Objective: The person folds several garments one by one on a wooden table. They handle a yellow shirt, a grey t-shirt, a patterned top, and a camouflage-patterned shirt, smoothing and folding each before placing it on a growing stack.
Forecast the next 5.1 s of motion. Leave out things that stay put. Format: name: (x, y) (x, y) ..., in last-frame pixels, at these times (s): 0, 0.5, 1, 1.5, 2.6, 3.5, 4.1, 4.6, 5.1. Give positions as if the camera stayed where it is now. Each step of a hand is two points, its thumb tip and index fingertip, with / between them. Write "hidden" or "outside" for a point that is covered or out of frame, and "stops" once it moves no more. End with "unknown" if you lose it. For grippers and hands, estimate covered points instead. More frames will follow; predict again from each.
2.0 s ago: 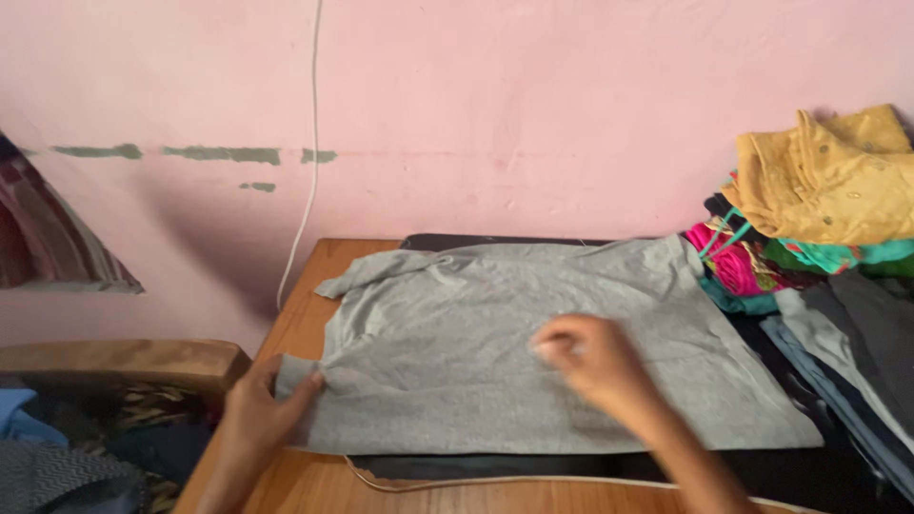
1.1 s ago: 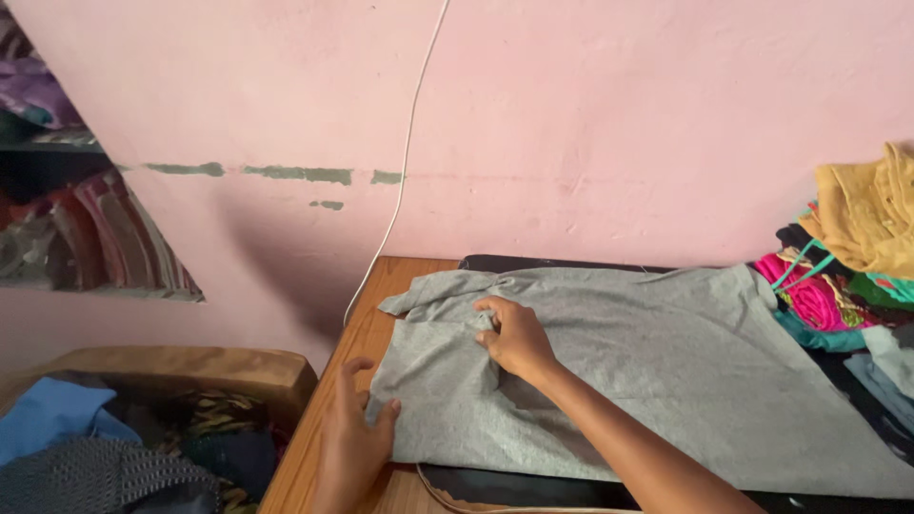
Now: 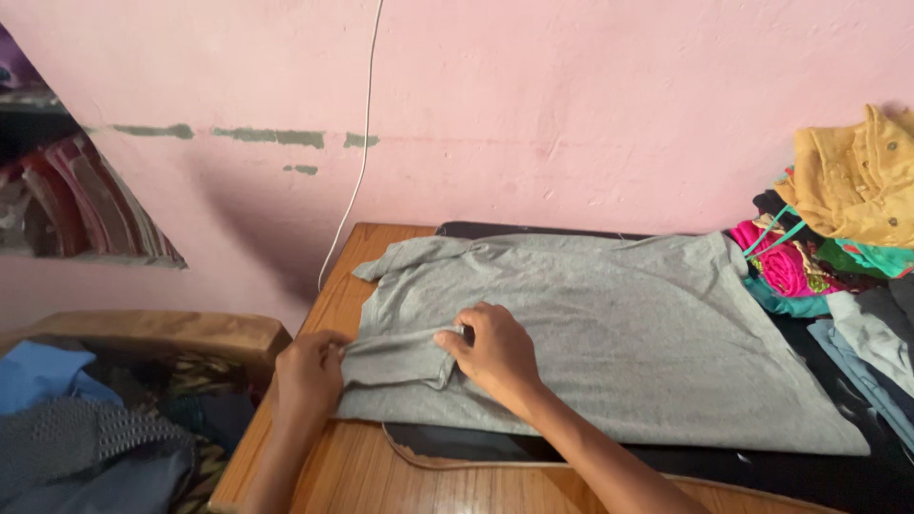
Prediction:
grey t-shirt: (578, 343) (541, 325) (541, 354) (538, 353) (542, 367) (549, 398) (532, 376) (554, 378) (561, 377)
teal drawstring with tassels: (773, 233) (773, 233) (773, 233) (773, 233) (740, 229) (696, 271) stops
left hand: (343, 349)/(344, 340) (447, 340)/(435, 290) (426, 400)/(421, 348) (484, 323)/(478, 278) (403, 261)/(393, 245) (349, 418)/(394, 356) (322, 388)/(339, 352) (345, 372)/(348, 354) (344, 356)/(335, 342)
right hand: (436, 341)/(460, 334) (556, 328)/(565, 289) (666, 375)/(677, 326) (566, 298)/(571, 265) (682, 278)/(671, 260) (773, 419)/(763, 380) (764, 375)/(738, 355) (358, 428)/(373, 344) (427, 321)/(417, 303)

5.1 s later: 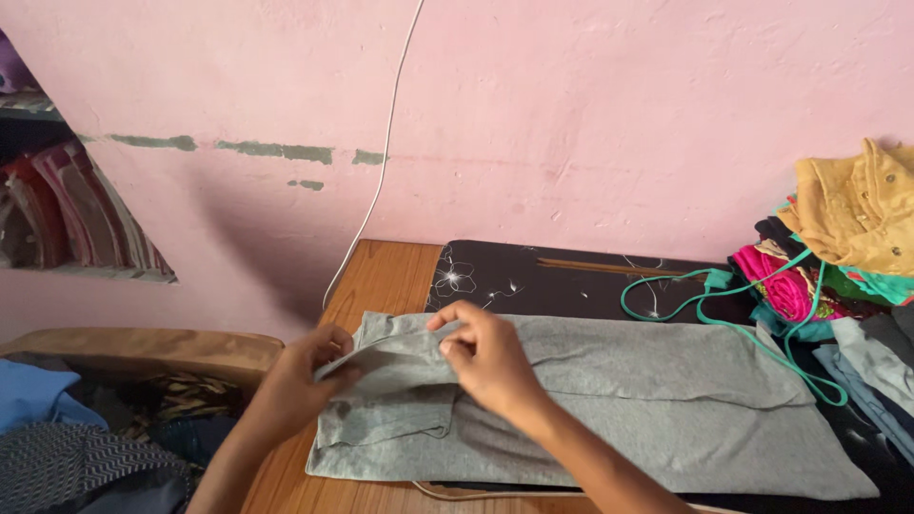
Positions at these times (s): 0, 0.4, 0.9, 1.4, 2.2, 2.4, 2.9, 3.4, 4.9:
grey t-shirt: (578, 404) (576, 407) (580, 403) (579, 405) (562, 414) (554, 416) (534, 369) (474, 377) (525, 369)
left hand: (358, 375)/(349, 360) (371, 342)/(370, 331) (341, 358)/(360, 333) (421, 342)/(417, 307) (455, 383)/(458, 338) (451, 382)/(453, 340) (440, 334)/(436, 295) (327, 360)/(330, 347) (545, 386)/(530, 331)
right hand: (445, 342)/(436, 324) (400, 379)/(421, 353) (429, 351)/(430, 342) (461, 346)/(471, 319) (748, 398)/(802, 396) (739, 400)/(774, 405) (730, 338)/(735, 321) (544, 294)/(534, 268) (535, 343)/(535, 318)

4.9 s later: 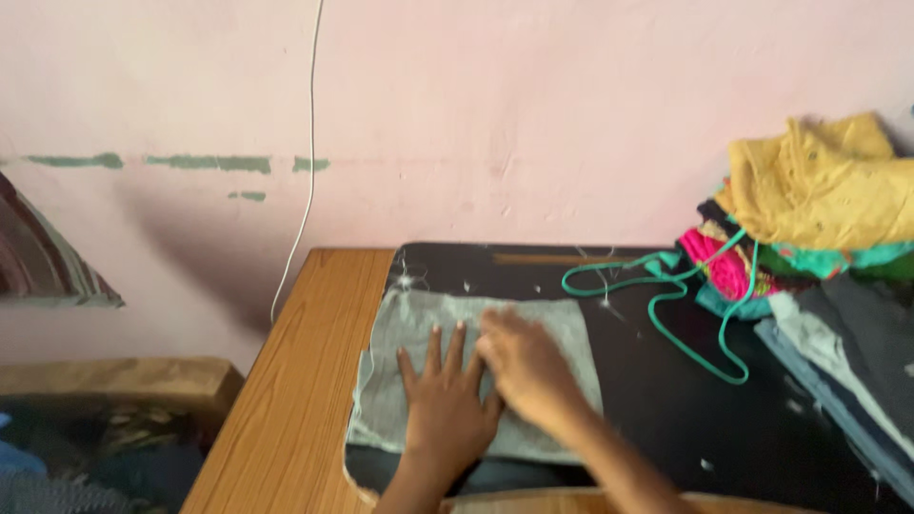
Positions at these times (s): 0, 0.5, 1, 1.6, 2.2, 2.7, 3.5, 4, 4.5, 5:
grey t-shirt: (478, 374) (488, 384) (475, 381) (508, 373) (495, 376) (499, 374) (641, 400) outside outside (849, 362)
left hand: (499, 389)/(481, 335) (415, 345)/(391, 319) (376, 287)/(371, 306) (448, 365)/(441, 313) (443, 356)/(428, 319) (434, 468)/(443, 399) (531, 417)/(528, 361) (770, 278)/(741, 255) (627, 336)/(620, 294) (535, 362)/(520, 327)
right hand: (486, 347)/(487, 321) (539, 340)/(548, 303) (539, 340)/(549, 306) (429, 356)/(441, 313) (557, 362)/(551, 325) (453, 471)/(444, 398) (646, 373)/(646, 355) outside outside (769, 340)/(801, 300)

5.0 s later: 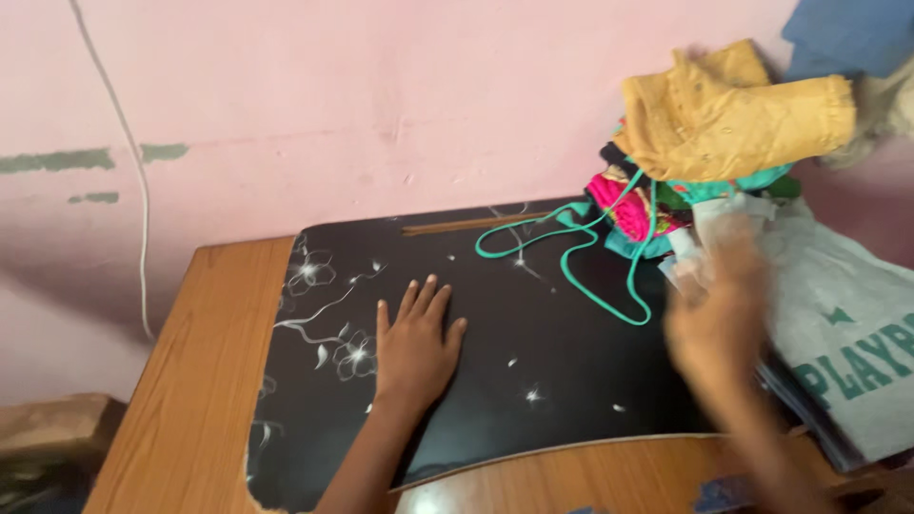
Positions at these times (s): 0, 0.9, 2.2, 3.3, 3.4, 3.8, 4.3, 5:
navy zigzag-patterned blouse: hidden outside (234, 414) (279, 383) (365, 350) (449, 342) (456, 335) (446, 344)
left hand: (460, 321)/(444, 286) outside (215, 470)/(224, 408) (52, 311)/(110, 225) (107, 314)/(138, 244) (353, 379)/(325, 327) (323, 385)/(323, 376) (364, 343)/(323, 272)
right hand: (682, 271)/(710, 228) (312, 361)/(309, 315) (427, 274)/(409, 290) (674, 160)/(660, 161) (581, 180)/(594, 178) (404, 356)/(399, 326) (398, 385)/(406, 376) (423, 350)/(415, 337)

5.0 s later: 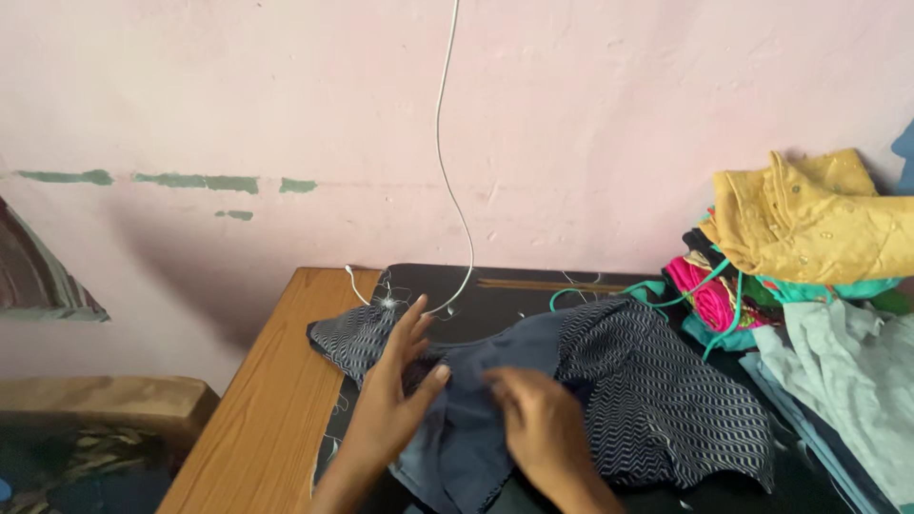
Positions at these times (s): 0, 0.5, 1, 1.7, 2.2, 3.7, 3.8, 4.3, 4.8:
navy zigzag-patterned blouse: (543, 383) (527, 373) (457, 364) (427, 375) (421, 383) (420, 375) (413, 377) (412, 364) (418, 383)
teal drawstring with tassels: (657, 297) (657, 297) (715, 283) (704, 343) (699, 378) (685, 333) (684, 342) (678, 344) (685, 361)
left hand: (447, 374)/(418, 304) (423, 432)/(437, 392) (422, 404)/(415, 362) (439, 419)/(436, 368) (522, 433)/(523, 402) (471, 411)/(475, 374) (474, 416)/(481, 383) (516, 412)/(502, 421) (543, 432)/(532, 380)
right hand: (497, 390)/(490, 376) (630, 344)/(660, 312) (616, 308)/(609, 292) (643, 364)/(639, 351) (536, 369)/(566, 317) (563, 384)/(552, 344) (572, 409)/(550, 363) (732, 342)/(733, 340) (772, 312)/(775, 302)

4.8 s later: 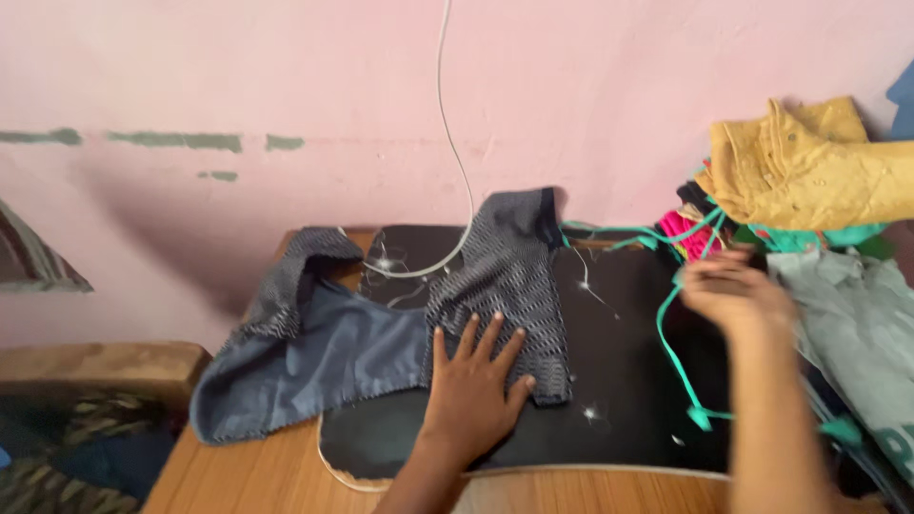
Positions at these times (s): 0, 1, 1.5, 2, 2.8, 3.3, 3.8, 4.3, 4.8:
navy zigzag-patterned blouse: (407, 336) (442, 368) (456, 366) (459, 362) (485, 355) (479, 348) (498, 362) stops
teal drawstring with tassels: (664, 307) (646, 299) stops
left hand: (531, 377)/(520, 329) (252, 359)/(222, 345) (266, 387)/(254, 384) (297, 360)/(275, 354) (383, 414)/(376, 416) (360, 415)/(369, 390) (350, 340)/(343, 322) (353, 303)/(344, 279) (338, 280)/(333, 276)
right hand: (747, 257)/(751, 247) (498, 304)/(499, 281) (300, 297)/(328, 297) (321, 280)/(323, 306) (442, 309)/(439, 294) (513, 314)/(507, 279) (420, 346)/(414, 309) (408, 364)/(396, 325) (414, 361)/(408, 319)

